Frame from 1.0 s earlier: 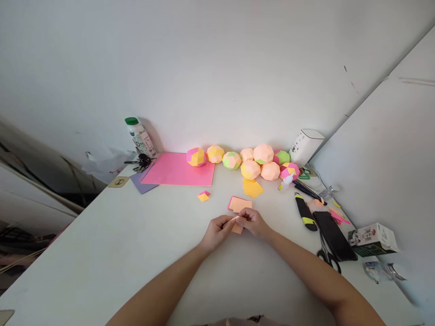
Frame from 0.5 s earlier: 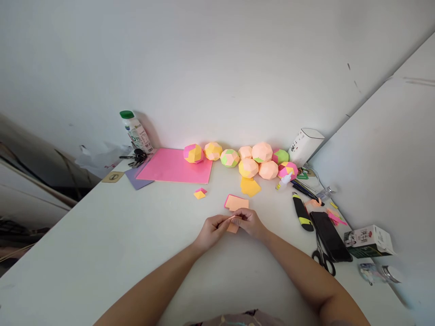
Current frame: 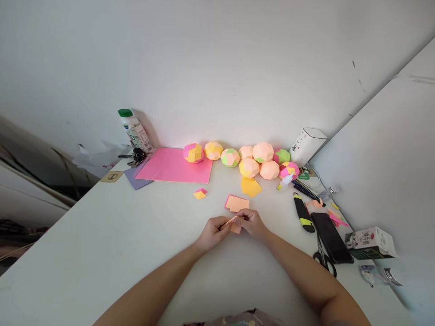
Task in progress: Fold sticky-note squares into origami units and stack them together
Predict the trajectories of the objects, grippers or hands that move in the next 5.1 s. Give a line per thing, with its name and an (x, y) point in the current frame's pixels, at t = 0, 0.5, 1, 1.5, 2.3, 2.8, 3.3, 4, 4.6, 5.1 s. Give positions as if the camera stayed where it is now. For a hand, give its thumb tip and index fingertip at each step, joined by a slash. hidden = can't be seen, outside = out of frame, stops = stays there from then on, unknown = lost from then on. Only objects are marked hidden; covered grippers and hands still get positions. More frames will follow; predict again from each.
left hand: (232, 222)/(227, 235) (233, 222)/(223, 233) (231, 221)/(226, 234) (231, 221)/(228, 233) (232, 221)/(237, 223) (232, 222)/(234, 226) (232, 222)/(234, 225) (232, 221)/(233, 226) (234, 222)/(234, 224) (230, 220)/(231, 218)

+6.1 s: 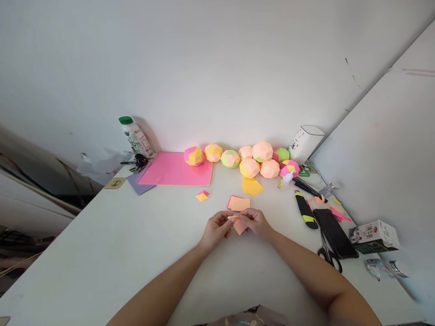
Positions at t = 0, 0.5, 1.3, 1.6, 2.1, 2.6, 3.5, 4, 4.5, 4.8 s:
left hand: (235, 219)/(235, 217) (236, 220)/(234, 217) (234, 218)/(233, 219) (234, 218)/(233, 221) (233, 216)/(231, 221) (235, 219)/(232, 224) (233, 217)/(230, 223) (237, 223)/(233, 227) stops

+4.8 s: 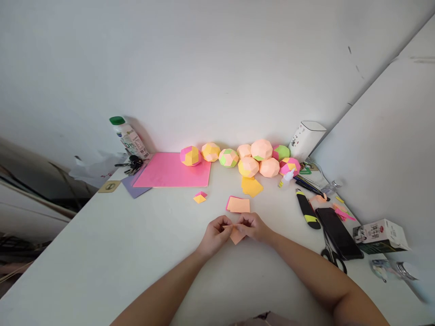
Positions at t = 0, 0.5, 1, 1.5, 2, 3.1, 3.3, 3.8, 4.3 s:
peach sticky-note square: (237, 234) (236, 225) (232, 224) (232, 219) (234, 220) (234, 223) stops
left hand: (234, 226)/(230, 229) (230, 217)/(229, 215) (226, 217)/(219, 220) (230, 222)/(232, 211) (232, 224)/(234, 212) (235, 222)/(236, 222) (235, 222)/(237, 226) (236, 223)/(240, 223) (235, 223)/(240, 223)
right hand: (236, 226)/(240, 229) (238, 218)/(235, 220) (238, 219)/(233, 218) (236, 222)/(234, 213) (236, 223)/(238, 224) (237, 221)/(239, 223) (237, 221)/(240, 224) (237, 220)/(237, 220) (238, 221)/(238, 224)

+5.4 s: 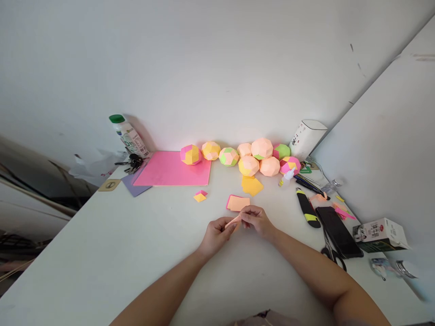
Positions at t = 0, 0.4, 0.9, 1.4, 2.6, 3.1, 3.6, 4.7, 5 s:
peach sticky-note square: (234, 222) (235, 224) (235, 226) (235, 227) (234, 229) (237, 232) (236, 231) (233, 227) (234, 228)
left hand: (235, 223)/(238, 226) (235, 221)/(234, 225) (235, 220)/(236, 223) (234, 221)/(235, 227) (229, 221)/(227, 227) (233, 225)/(231, 228) (234, 226)/(232, 229) (226, 218)/(226, 224) (230, 219)/(228, 225)
right hand: (242, 214)/(242, 219) (239, 217)/(240, 216) (238, 219)/(236, 219) (237, 219)/(236, 221) (238, 221)/(239, 225) (238, 224)/(240, 228) (238, 226)/(239, 227) (239, 217)/(241, 221) (238, 218)/(241, 221)

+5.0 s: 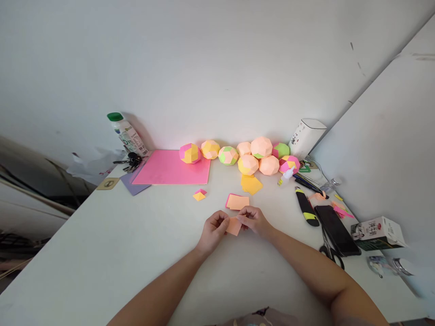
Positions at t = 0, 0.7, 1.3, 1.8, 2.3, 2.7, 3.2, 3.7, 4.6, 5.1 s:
peach sticky-note square: (233, 226) (234, 223) (235, 225) (231, 217) (235, 213) stops
left hand: (229, 218)/(227, 224) (230, 216)/(231, 218) (228, 223)/(232, 217) (229, 217)/(229, 207) (227, 214)/(222, 210) (228, 213)/(230, 224) (228, 213)/(232, 223) stops
right hand: (238, 217)/(240, 220) (237, 217)/(235, 212) (236, 217)/(233, 214) (235, 221)/(233, 217) (240, 212)/(243, 214) (239, 220)/(235, 223) (236, 219)/(233, 220) (237, 218)/(240, 219) stops

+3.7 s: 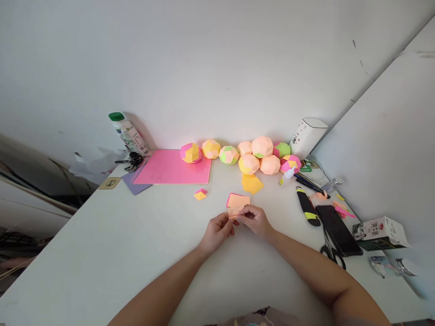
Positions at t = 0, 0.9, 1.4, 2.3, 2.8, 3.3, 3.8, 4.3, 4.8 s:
left hand: (235, 219)/(237, 223) (233, 216)/(236, 221) (234, 217)/(236, 222) (236, 219)/(233, 225) (236, 220)/(234, 227) (234, 220)/(231, 227) (235, 219)/(230, 227) (233, 219)/(231, 223) (232, 215)/(224, 218)

